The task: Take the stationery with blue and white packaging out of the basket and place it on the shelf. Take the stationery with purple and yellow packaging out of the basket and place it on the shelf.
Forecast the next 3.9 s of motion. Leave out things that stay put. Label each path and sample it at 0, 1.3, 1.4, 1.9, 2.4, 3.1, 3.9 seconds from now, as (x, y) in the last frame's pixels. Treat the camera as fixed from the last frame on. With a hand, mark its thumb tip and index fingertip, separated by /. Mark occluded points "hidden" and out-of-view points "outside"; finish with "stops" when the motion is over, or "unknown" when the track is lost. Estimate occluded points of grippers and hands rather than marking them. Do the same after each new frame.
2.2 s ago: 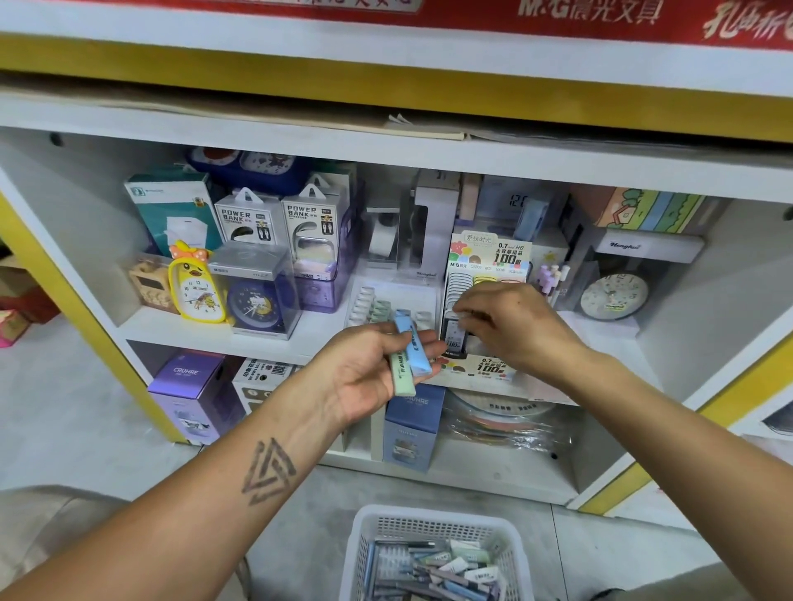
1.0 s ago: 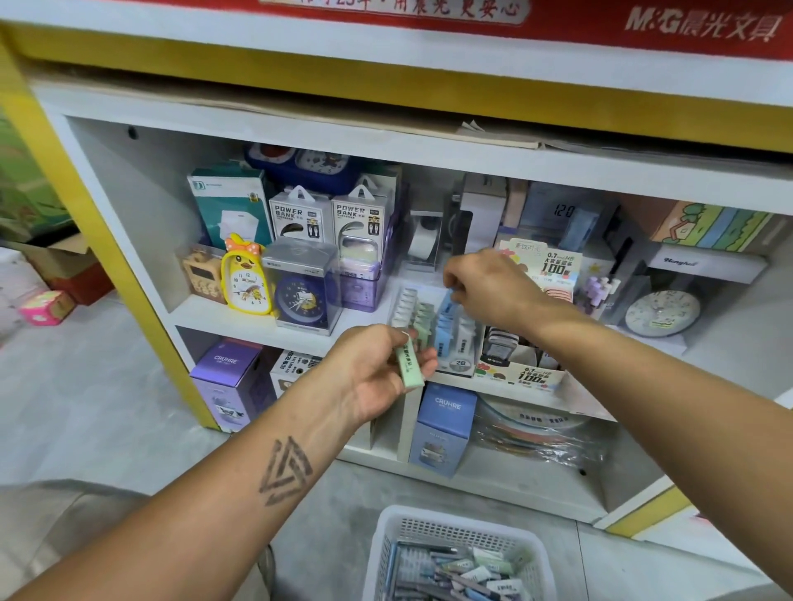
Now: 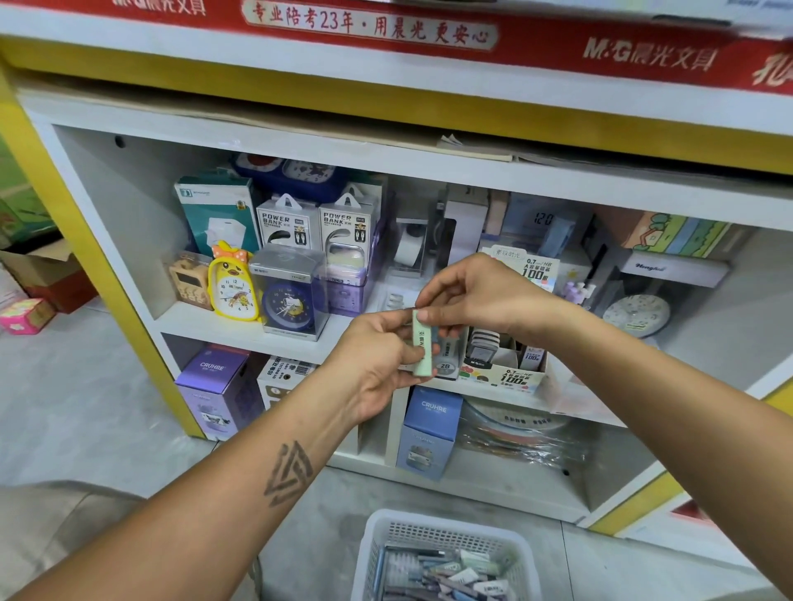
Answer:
left hand: (421, 362)/(430, 320) (392, 377)/(406, 313) (394, 377)/(407, 313) (400, 369)/(415, 318) (447, 499)/(451, 488) outside/(457, 574) outside/(445, 590)
right hand: (418, 318)/(420, 314) (455, 304)/(456, 303) (468, 338)/(480, 334) (491, 315)/(485, 315) (494, 490)/(486, 498) outside outside/(485, 580)

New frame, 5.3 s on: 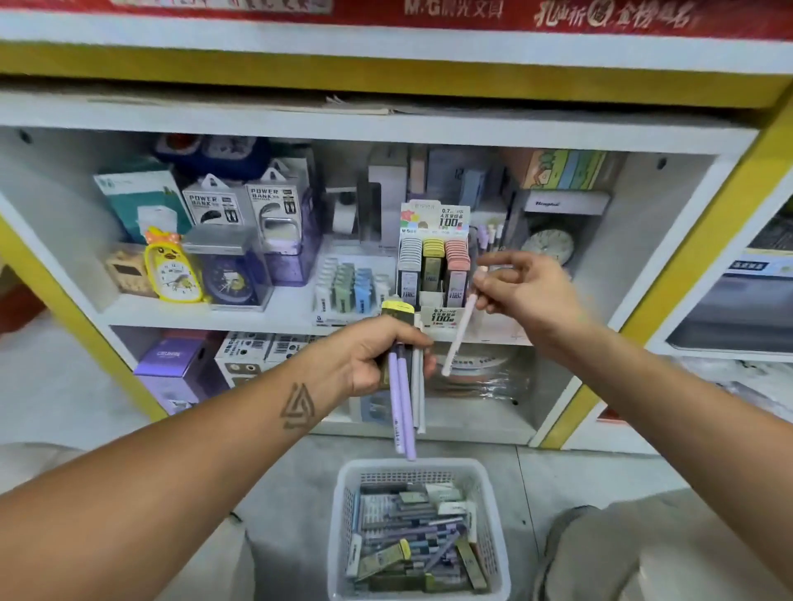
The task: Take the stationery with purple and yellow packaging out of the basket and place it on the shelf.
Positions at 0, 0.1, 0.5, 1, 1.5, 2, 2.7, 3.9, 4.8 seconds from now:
pale pink pen: (461, 328) (454, 279) (498, 242) (502, 250) (492, 251) (492, 245) hidden hidden hidden
gray pen: (421, 387) (415, 360) (438, 316) (463, 301) (471, 302) (481, 303) (477, 271) (495, 254) hidden
gray pen: (415, 387) (407, 360) (433, 316) (457, 301) (466, 302) (476, 302) (469, 273) (467, 280) (464, 255)
purple pen: (406, 403) (401, 376) (431, 331) (457, 314) (466, 318) (475, 318) (472, 290) (472, 300) (465, 290)
purple pen: (396, 403) (391, 374) (420, 330) (447, 314) (455, 317) (465, 317) (460, 291) (461, 300) (453, 291)
yellow-capped pencil lead case: (398, 322) (381, 300) (396, 275) (421, 261) (432, 263) (440, 261) (422, 235) (425, 241) (416, 236)
left hand: (427, 347)/(429, 349) (417, 324)/(418, 325) (434, 282)/(430, 277) (460, 266)/(457, 257) (470, 270)/(469, 263) (480, 269)/(478, 265) (464, 242)/(476, 240) (465, 248)/(460, 243) (455, 239)/(454, 240)
right hand: (476, 274)/(478, 267) (475, 234)/(480, 226) (508, 204)/(509, 202) (514, 232)/(518, 230) (500, 244)/(489, 237) (490, 309)/(487, 306) (469, 265)/(468, 241) (500, 239)/(506, 227) (466, 267)/(463, 222)

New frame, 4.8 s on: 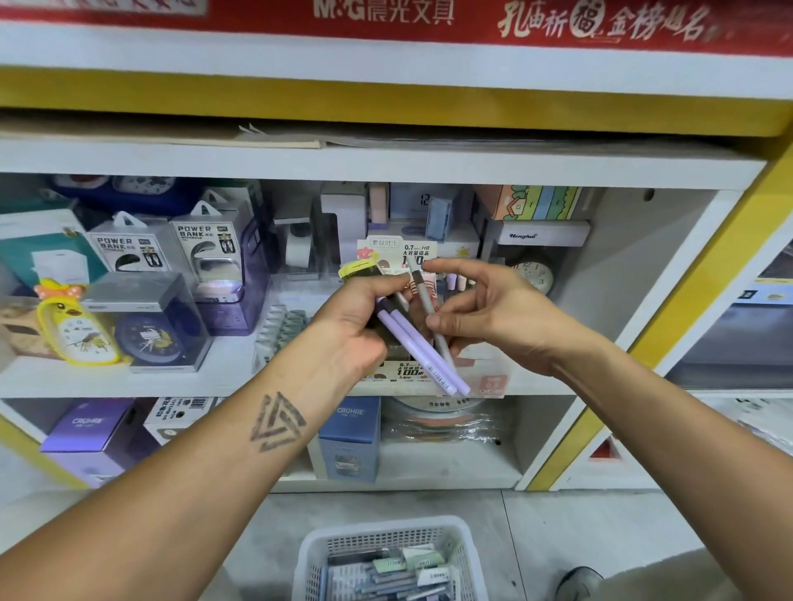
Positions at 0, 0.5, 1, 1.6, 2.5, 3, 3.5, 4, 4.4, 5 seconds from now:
gray pen: (429, 310) (493, 280) (480, 285) (479, 297) hidden hidden hidden hidden hidden hidden
purple pen: (431, 352) (435, 360) (438, 367) (436, 366) (419, 366) (427, 346) (479, 287) (448, 305) hidden hidden
purple pen: (418, 353) (421, 360) (426, 367) (424, 366) (406, 367) (415, 346) (401, 329) (407, 342) (413, 350) (494, 297)
yellow-capped pencil lead case: (369, 288) (378, 292) (385, 298) (383, 297) (355, 303) (371, 307) (372, 308) (377, 317) (388, 321) (401, 318)
left hand: (417, 290)/(415, 292) (422, 300)/(417, 297) (426, 306)/(423, 300) (425, 305)/(422, 299) (412, 270)/(405, 294) (422, 273)/(418, 292) (413, 279)/(400, 288) (419, 289)/(408, 295) (435, 289)/(428, 294) (433, 294)/(428, 297)
right hand: (431, 327)/(426, 268) (496, 268)/(516, 231) (488, 270)/(501, 266) (489, 268)/(493, 274) (387, 344)/(389, 322) (397, 324)/(403, 306) (480, 268)/(488, 233) (450, 287)/(448, 273) (438, 275)/(432, 276) (523, 250)/(519, 245)

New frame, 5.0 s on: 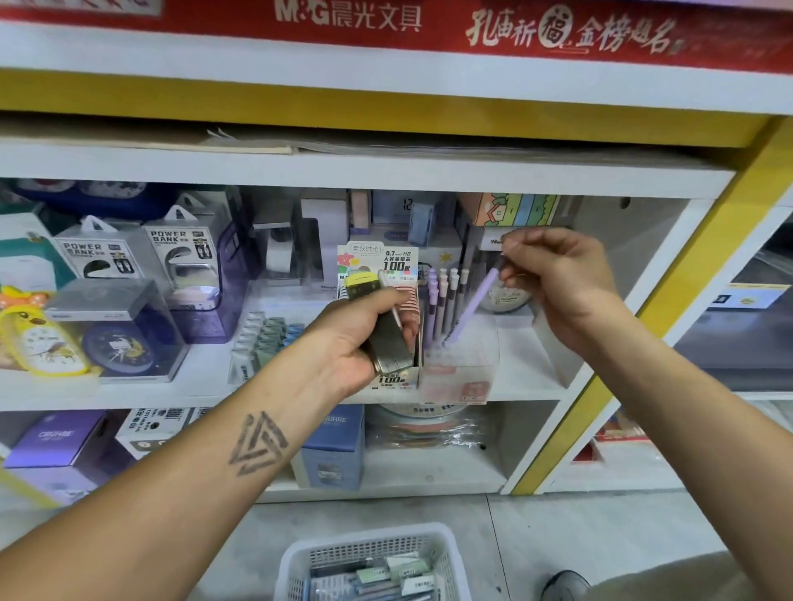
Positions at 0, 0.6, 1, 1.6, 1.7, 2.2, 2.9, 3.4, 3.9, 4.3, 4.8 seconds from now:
purple pen: (475, 304) (434, 318) hidden hidden hidden hidden hidden hidden hidden hidden hidden
white eraser: hidden hidden hidden (427, 333) (425, 322) (378, 317) (312, 332) (313, 343) (305, 298) (316, 325) (311, 327)
yellow-capped pencil lead case: (380, 326) (380, 336) (387, 339) (392, 349) (380, 346) (325, 348) (198, 328) (182, 325) (180, 323) (182, 325) (208, 331)
left hand: (412, 302)/(408, 305) (411, 312)/(411, 312) (419, 309)/(416, 314) (432, 334)/(435, 335) (421, 327)/(427, 332) (357, 332)/(358, 332) (208, 292)/(211, 301) (184, 287)/(191, 295) (184, 286)/(185, 296) (186, 287)/(189, 296) (210, 290)/(223, 302)
right hand: (503, 257)/(499, 252) (436, 307)/(432, 301) (441, 376)/(446, 370) (435, 303)/(429, 305) (442, 298)/(433, 295) (401, 300)/(392, 291) (336, 329)/(319, 313) (323, 316)/(306, 312) (319, 278)/(308, 279) (317, 315)/(307, 310) (301, 311)/(294, 309)

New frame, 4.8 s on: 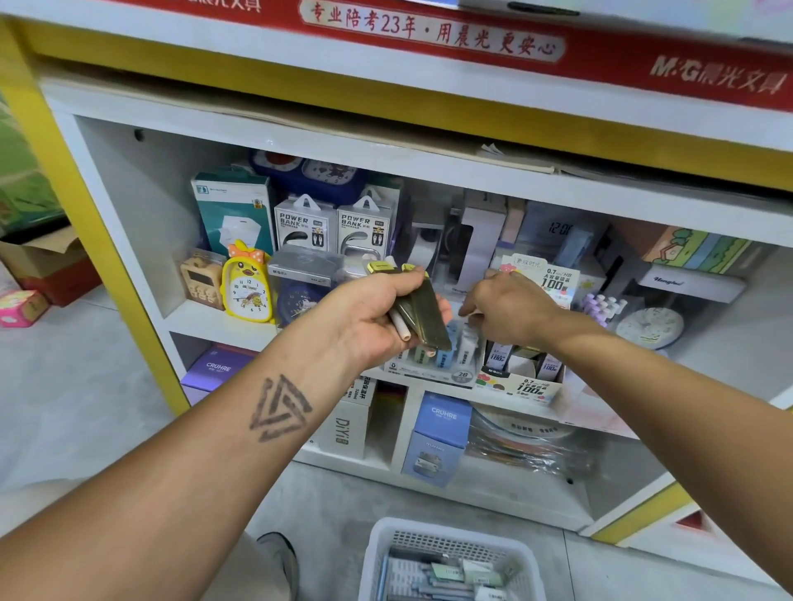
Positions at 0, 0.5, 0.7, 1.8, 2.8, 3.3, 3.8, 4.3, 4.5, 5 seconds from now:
yellow-capped pencil lead case: (423, 310) (534, 345) (600, 333) (540, 329) (547, 330) hidden hidden hidden hidden hidden
yellow-capped pencil lead case: (408, 312) (523, 353) (527, 343) (501, 315) (562, 336) (538, 332) hidden hidden hidden hidden
pale pink pen: hidden hidden hidden hidden (487, 330) (505, 347) (540, 354) (638, 326) (625, 343) (614, 340)
pale pink pen: hidden hidden hidden hidden (470, 319) (490, 337) (521, 344) (562, 354) (561, 356) (562, 361)
blue eraser: hidden hidden hidden hidden (479, 315) (500, 324) (535, 333) (576, 343) (581, 341) (585, 346)
green eraser: hidden hidden hidden hidden (463, 278) (488, 292) (528, 299) (568, 312) (571, 315) (576, 321)
left hand: (433, 276)/(439, 288) (558, 302)/(574, 329) (561, 310)/(557, 323) (515, 295)/(519, 305) (499, 293)/(501, 302) (518, 318)/(526, 328) (557, 326)/(572, 339) (593, 331)/(601, 338) (596, 338)/(602, 338) (599, 344)/(609, 348)
right hand: (468, 308)/(458, 305) (565, 313)/(556, 313) (628, 305)/(622, 298) (545, 308)/(550, 302) (566, 322)/(568, 310) (542, 319)/(548, 315) (572, 299)/(565, 293) (656, 299)/(659, 293) (635, 318)/(647, 310) (624, 319)/(631, 321)

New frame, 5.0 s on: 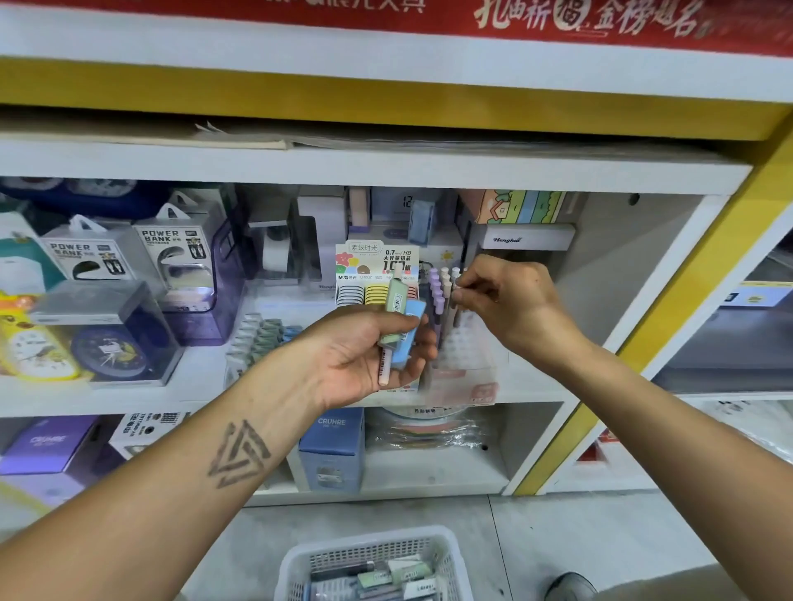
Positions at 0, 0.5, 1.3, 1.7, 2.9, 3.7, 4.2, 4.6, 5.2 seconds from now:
pale pink pen: (387, 353) (378, 349) (466, 308) (454, 324) hidden hidden hidden hidden hidden
blue eraser: (408, 332) (404, 334) (380, 343) (393, 341) (403, 302) (329, 324) (283, 320) (288, 318) hidden
green eraser: (394, 306) (393, 311) (376, 298) (382, 301) (332, 273) (206, 272) (184, 326) (163, 338) (203, 326)
left hand: (421, 327)/(432, 328) (422, 331)/(427, 328) (413, 319)/(416, 338) (414, 338)/(425, 336) (360, 294)/(374, 303) (238, 280)/(230, 309) (198, 324)/(217, 337) (173, 340)/(183, 336) (194, 349)/(209, 329)
right hand: (454, 291)/(460, 292) (458, 298)/(447, 294) (477, 270)/(484, 261) (463, 293)/(471, 289) (414, 310)/(409, 291) (348, 316)/(331, 297) (303, 296)/(288, 290) (303, 305)/(288, 301) (212, 277)/(220, 295)

